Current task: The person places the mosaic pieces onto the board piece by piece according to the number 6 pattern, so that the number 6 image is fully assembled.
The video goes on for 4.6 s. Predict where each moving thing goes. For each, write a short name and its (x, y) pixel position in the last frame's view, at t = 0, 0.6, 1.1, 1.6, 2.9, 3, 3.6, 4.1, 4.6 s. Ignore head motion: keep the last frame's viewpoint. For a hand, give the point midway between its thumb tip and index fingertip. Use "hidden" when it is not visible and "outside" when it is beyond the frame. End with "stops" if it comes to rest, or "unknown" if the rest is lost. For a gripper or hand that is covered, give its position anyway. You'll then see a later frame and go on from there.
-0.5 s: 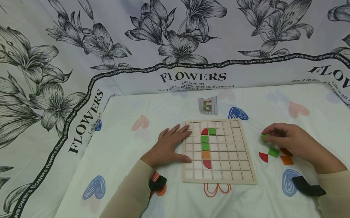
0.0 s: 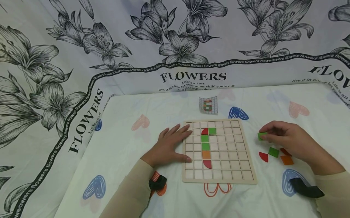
green square tile: (262, 136) (254, 138) (245, 142) (236, 144) (217, 140) (216, 141) (214, 146) stops
right hand: (259, 135) (252, 137) (243, 141) (234, 144) (214, 139) (214, 140) (213, 145) (212, 144) (212, 138)

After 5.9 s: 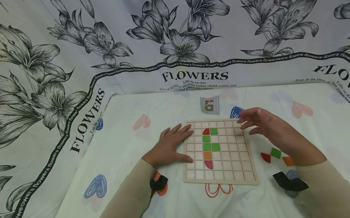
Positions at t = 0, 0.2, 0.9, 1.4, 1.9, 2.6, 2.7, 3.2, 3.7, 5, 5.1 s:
green square tile: (276, 153) (276, 153) (276, 153) (276, 153) (276, 153) (277, 149) (278, 147) (279, 144) (280, 140) (271, 140) (269, 141)
right hand: (245, 114) (250, 116) (270, 122) (276, 131) (272, 146) (273, 149) (273, 147) (274, 143) (276, 138) (266, 139) (266, 139)

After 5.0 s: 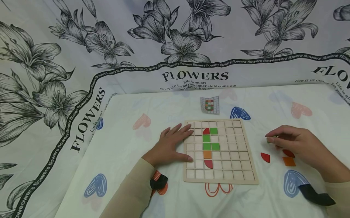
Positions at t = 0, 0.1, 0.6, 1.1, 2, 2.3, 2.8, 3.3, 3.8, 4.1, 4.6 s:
green square tile: (271, 140) (269, 140) (265, 141) (256, 145) (235, 155) (229, 156) (220, 161) (218, 164) stops
right hand: (266, 139) (266, 139) (262, 141) (252, 145) (231, 152) (224, 154) (215, 159) (213, 163) (212, 162) (212, 162) (215, 159)

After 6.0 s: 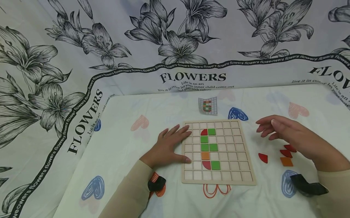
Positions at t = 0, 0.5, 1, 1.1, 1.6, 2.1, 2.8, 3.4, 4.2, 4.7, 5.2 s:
red quarter-circle tile: (290, 148) (290, 148) (290, 148) (290, 148) (290, 148) (290, 144) (287, 141) (283, 133) (276, 131) (265, 130) (252, 133)
right hand: (262, 124) (277, 121) (280, 131) (281, 133) (284, 143) (285, 145) (283, 140) (281, 132) (271, 130) (261, 131) (248, 133)

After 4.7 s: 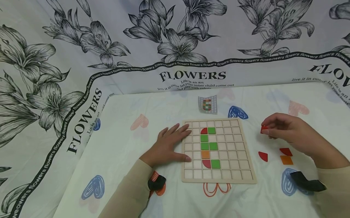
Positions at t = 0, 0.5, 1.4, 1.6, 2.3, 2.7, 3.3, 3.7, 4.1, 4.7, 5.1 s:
red quarter-circle tile: (265, 129) (252, 131) (227, 125) (224, 123) (220, 130) stops
right hand: (261, 129) (248, 131) (224, 123) (221, 122) (218, 128) (217, 128) (217, 126) (219, 119) (227, 112) (238, 113) (247, 117)

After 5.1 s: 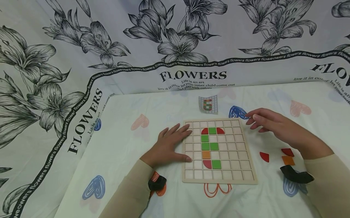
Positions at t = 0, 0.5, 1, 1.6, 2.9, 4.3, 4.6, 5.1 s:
red quarter-circle tile: (265, 157) (265, 157) (265, 157) (265, 155) (264, 142) (262, 136) (259, 137) (252, 136)
right hand: (248, 117) (257, 127) (257, 142) (258, 153) (260, 142) (260, 133) (255, 134) (247, 134)

